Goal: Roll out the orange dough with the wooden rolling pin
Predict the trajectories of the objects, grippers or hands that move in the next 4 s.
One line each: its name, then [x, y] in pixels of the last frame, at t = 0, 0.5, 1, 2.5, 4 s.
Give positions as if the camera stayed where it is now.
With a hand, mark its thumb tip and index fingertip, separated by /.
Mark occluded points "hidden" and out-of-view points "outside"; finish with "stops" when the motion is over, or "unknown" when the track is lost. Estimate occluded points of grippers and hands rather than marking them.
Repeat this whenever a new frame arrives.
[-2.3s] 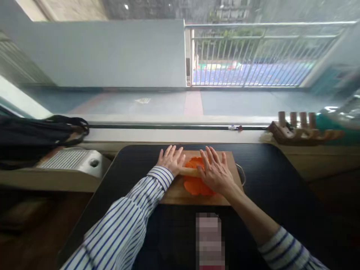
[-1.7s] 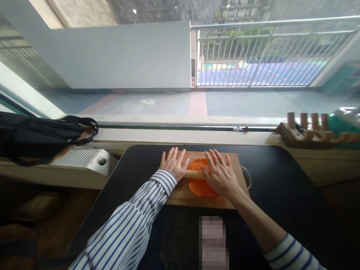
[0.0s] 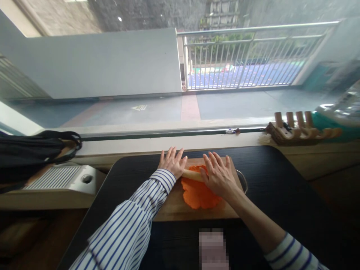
wooden rolling pin: [195, 175] [196, 174] [195, 177] [196, 173] [192, 185]
left hand: [186, 157]/[183, 148] [188, 154]/[185, 146] [185, 161]/[181, 152] [189, 152]/[185, 147] [181, 184]/[174, 171]
right hand: [203, 168]/[204, 156] [201, 168]/[203, 155] [200, 176]/[202, 161] unknown

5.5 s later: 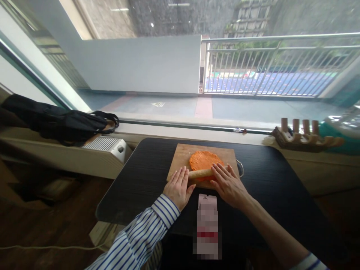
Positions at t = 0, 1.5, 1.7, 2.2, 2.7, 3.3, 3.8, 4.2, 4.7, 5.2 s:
wooden rolling pin: [201, 173] [200, 158] [200, 156] [200, 156] [200, 162] [202, 165] [207, 159] [205, 155] [203, 152] [206, 157]
left hand: [194, 185]/[188, 170] [194, 149]/[188, 145] [195, 146]/[188, 141] [195, 145]/[190, 142] [194, 160]/[189, 152] [192, 168]/[190, 164] [200, 162]/[198, 153] [199, 152]/[195, 146] [197, 145]/[192, 141] [200, 155]/[195, 147]
right hand: [212, 182]/[211, 167] [205, 151]/[208, 144] [205, 147]/[208, 141] [205, 147]/[208, 141] [206, 162]/[209, 151] [213, 169]/[209, 163] [216, 159]/[215, 153] [212, 146]/[212, 142] [210, 141]/[210, 139] [215, 151]/[215, 145]

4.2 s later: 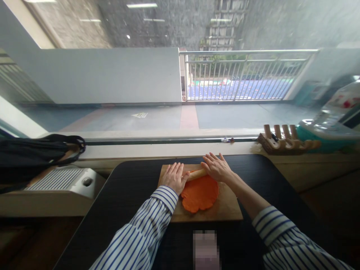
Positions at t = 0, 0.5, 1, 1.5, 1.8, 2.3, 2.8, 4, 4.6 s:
wooden rolling pin: [196, 175] [194, 171] [197, 178] [199, 183] [198, 178] [194, 172] [193, 169] [196, 179] [197, 184]
left hand: [188, 173]/[183, 165] [185, 165]/[180, 159] [190, 177]/[183, 166] [194, 191]/[186, 174] [190, 176]/[183, 165] [187, 165]/[181, 157] [185, 158]/[179, 154] [189, 177]/[182, 166] [186, 188]/[183, 178]
right hand: [202, 164]/[202, 158] [200, 158]/[199, 155] [206, 170]/[206, 161] [211, 182]/[211, 170] [206, 170]/[207, 161] [203, 160]/[203, 156] [203, 157]/[202, 157] [207, 174]/[207, 164] [209, 186]/[206, 178]

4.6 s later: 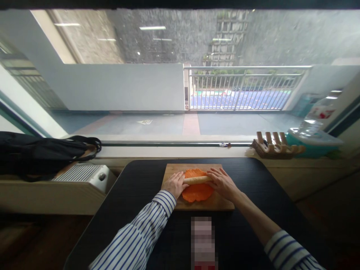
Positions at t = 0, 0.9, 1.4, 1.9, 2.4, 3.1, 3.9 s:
wooden rolling pin: [196, 180] [185, 177] [183, 173] [185, 176] [186, 181] [191, 188] [199, 199]
left hand: [187, 184]/[185, 175] [178, 177]/[173, 169] [175, 169]/[170, 163] [178, 176]/[173, 168] [181, 187]/[177, 176] [180, 200]/[180, 188] [185, 207]/[186, 194]
right hand: [206, 181]/[204, 175] [190, 167]/[190, 162] [186, 160]/[187, 158] [191, 167]/[191, 163] [196, 176]/[195, 168] [203, 193]/[200, 181] [214, 203]/[211, 196]

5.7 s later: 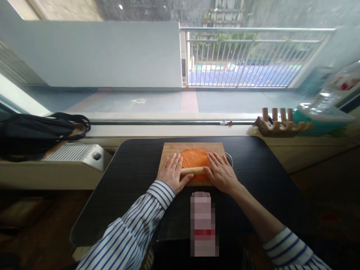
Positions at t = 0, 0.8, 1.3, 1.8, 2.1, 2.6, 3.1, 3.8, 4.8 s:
wooden rolling pin: [193, 170] [195, 161] [193, 158] [194, 158] [195, 163] [192, 169] [194, 164] [195, 159] [194, 155]
left hand: [192, 175]/[181, 157] [189, 153]/[180, 144] [187, 144]/[179, 138] [187, 145]/[179, 139] [189, 156]/[181, 146] [187, 171]/[180, 155] [188, 163]/[178, 150] [187, 149]/[180, 142] [188, 150]/[182, 144]
right hand: [205, 168]/[207, 156] [203, 149]/[203, 144] [203, 143]/[203, 138] [202, 143]/[203, 139] [202, 152]/[204, 145] [203, 163]/[205, 154] [203, 156]/[205, 149] [205, 146]/[205, 139] [202, 149]/[201, 142]

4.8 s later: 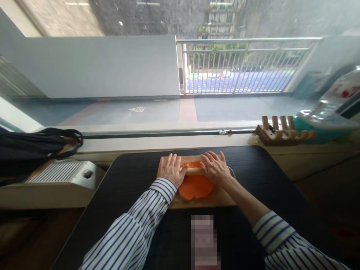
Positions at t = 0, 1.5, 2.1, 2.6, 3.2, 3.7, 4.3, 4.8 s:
wooden rolling pin: [193, 171] [193, 162] [194, 170] [194, 180] [195, 194] [195, 185] [194, 173] [193, 169]
left hand: [187, 166]/[180, 158] [185, 149]/[180, 145] [188, 164]/[180, 156] [188, 183]/[180, 170] [190, 218]/[181, 192] [191, 199]/[180, 178] [189, 172]/[181, 160] [188, 160]/[180, 154]
right hand: [202, 164]/[201, 156] [203, 146]/[201, 144] [202, 161]/[202, 154] [204, 179]/[204, 166] [211, 208]/[208, 189] [206, 191]/[206, 175] [201, 167]/[203, 157] [199, 158]/[202, 150]

